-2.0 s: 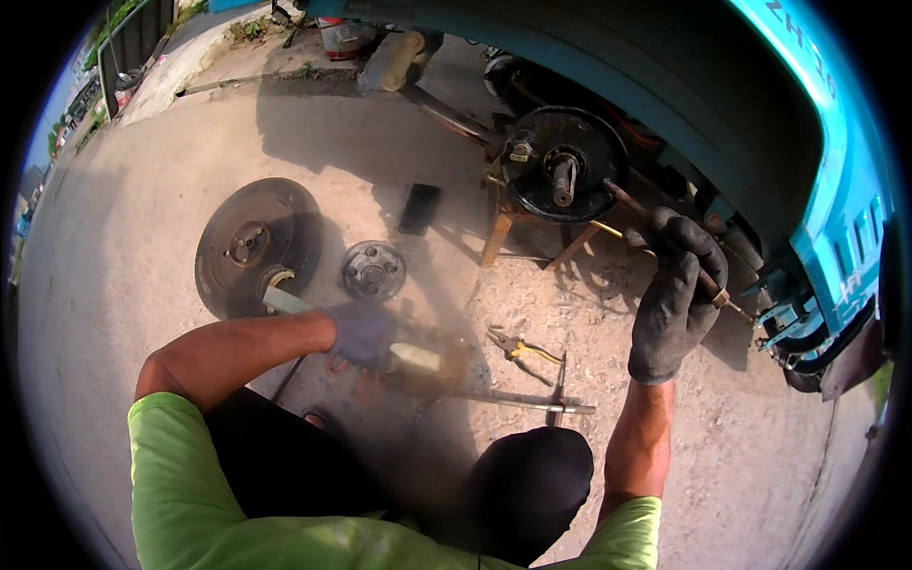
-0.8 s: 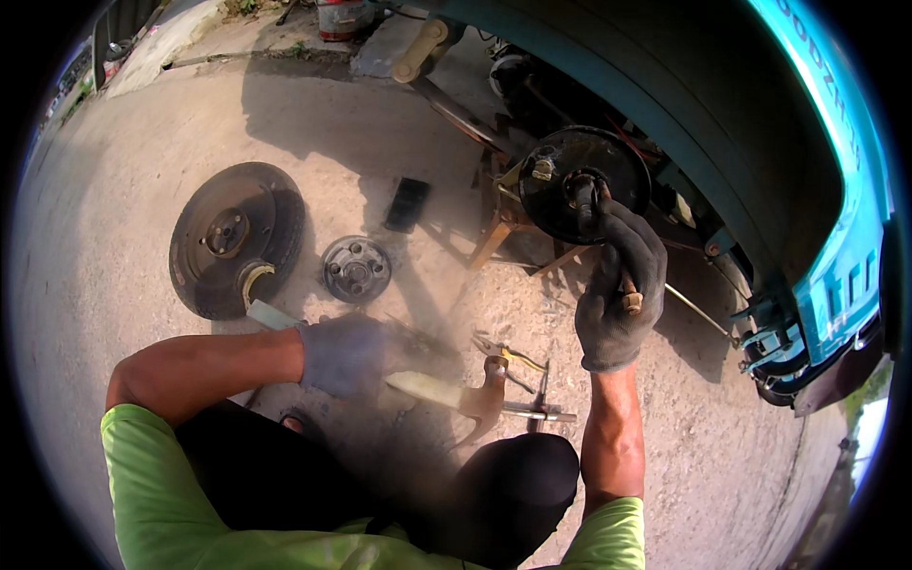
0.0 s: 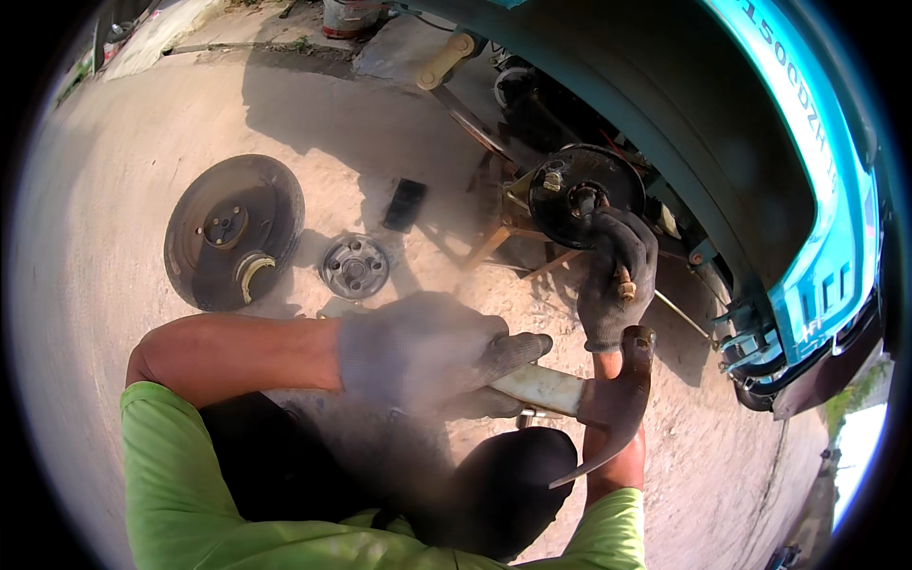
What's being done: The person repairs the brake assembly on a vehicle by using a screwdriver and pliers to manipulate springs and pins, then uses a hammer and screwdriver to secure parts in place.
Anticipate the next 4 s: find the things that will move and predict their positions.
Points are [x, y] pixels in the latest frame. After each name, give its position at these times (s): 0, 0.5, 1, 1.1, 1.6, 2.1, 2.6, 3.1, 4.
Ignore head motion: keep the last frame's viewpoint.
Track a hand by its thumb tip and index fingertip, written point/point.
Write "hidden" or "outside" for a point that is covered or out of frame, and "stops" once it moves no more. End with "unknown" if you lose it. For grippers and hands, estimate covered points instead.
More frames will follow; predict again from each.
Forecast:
claw hammer with pale handle: [516, 380] [521, 424] [528, 470] [520, 487] [516, 443] [519, 406] [444, 395] [382, 373] [452, 380]
steel punch rod: [614, 251] [608, 250] [609, 249] [609, 250] [609, 251] [616, 251] [656, 301] [587, 368] [518, 423]
left hand: [490, 403]/[543, 330] [506, 446]/[532, 379] [521, 489]/[545, 422] [518, 463]/[532, 403] [514, 451]/[517, 398] [527, 433]/[521, 384] [438, 408]/[438, 379] [353, 386]/[360, 378] [403, 378]/[408, 356]
right hand: [600, 237]/[602, 221] [610, 238]/[609, 221] [609, 237]/[610, 221] [608, 236]/[609, 220] [605, 232]/[608, 217] [609, 235]/[612, 219] [647, 295]/[637, 279] [477, 427]/[482, 426] [501, 386]/[508, 372]

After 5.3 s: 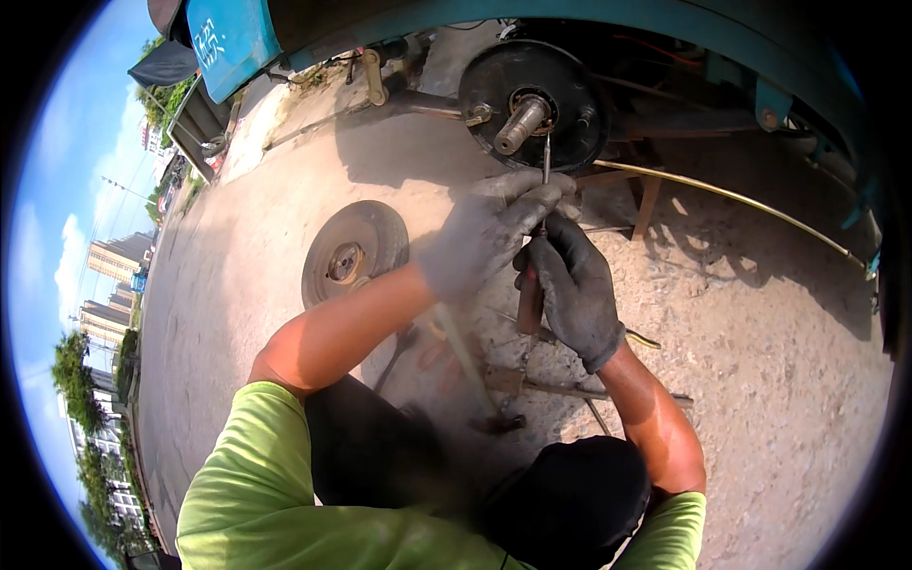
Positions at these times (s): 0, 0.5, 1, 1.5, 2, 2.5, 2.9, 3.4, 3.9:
long screwdriver with dark red handle: [542, 235] [539, 224] [547, 230] [555, 223] [551, 221] [550, 220] stops
left hand: [553, 200]/[567, 189] [553, 182]/[573, 181] [537, 208]/[571, 188] [562, 185]/[547, 193] [458, 94]/[452, 88] [515, 61]/[512, 55] [525, 52]/[499, 71] [527, 50]/[500, 68] [524, 52]/[509, 64]
right hand: [536, 245]/[522, 230] [535, 220]/[522, 214] [542, 227]/[525, 219] [556, 231]/[529, 248] [544, 235]/[529, 250] [540, 227]/[527, 242] [531, 224]/[516, 238] [528, 222]/[515, 235] [554, 219]/[514, 230]

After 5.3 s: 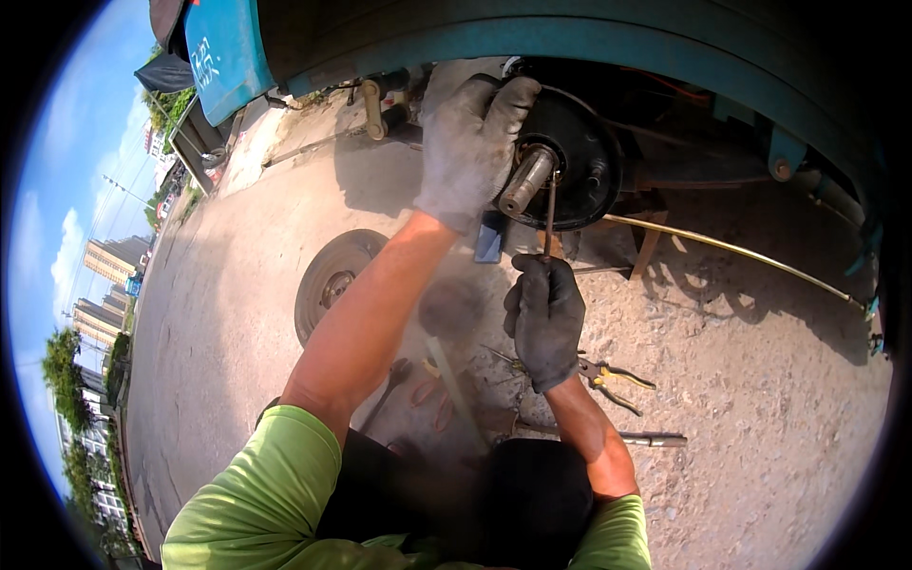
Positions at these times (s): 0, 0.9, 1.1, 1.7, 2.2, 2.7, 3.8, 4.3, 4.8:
long screwdriver with dark red handle: [547, 256] [556, 259] [553, 259] [571, 272] [570, 273] [576, 272] [563, 264] [547, 261] [545, 246]
left hand: [535, 91]/[511, 112] [552, 102]/[506, 115] [539, 95]/[504, 113] [539, 94]/[507, 111] [537, 98]/[504, 113] [536, 96]/[506, 117] [535, 93]/[511, 105] [541, 100]/[505, 114] [548, 103]/[504, 115]
right hand: [532, 264]/[517, 266] [551, 264]/[526, 275] [544, 265]/[526, 271] [579, 290]/[544, 271] [578, 291]/[548, 257] [574, 295]/[568, 253] [547, 289]/[557, 243] [531, 269]/[526, 238] [531, 250]/[510, 263]

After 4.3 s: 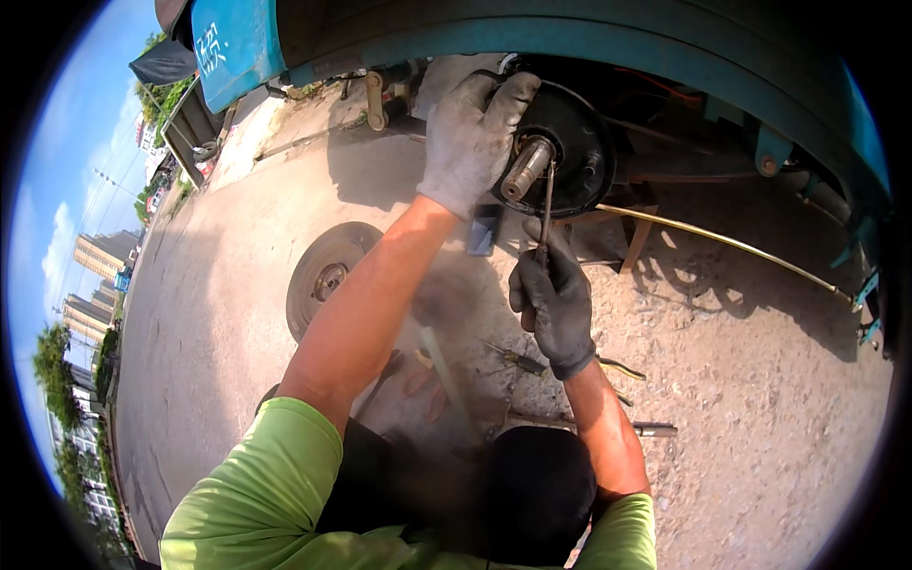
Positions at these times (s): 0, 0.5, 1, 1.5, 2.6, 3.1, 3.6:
long screwdriver with dark red handle: [543, 249] [541, 236] [547, 231] [543, 231] [524, 223] [547, 239] [547, 235]
right hand: [528, 257]/[523, 228] [527, 239]/[507, 252] [550, 235]/[511, 263] [529, 232]/[505, 253] [516, 215]/[488, 230] [537, 241]/[513, 268] [537, 228]/[514, 263]

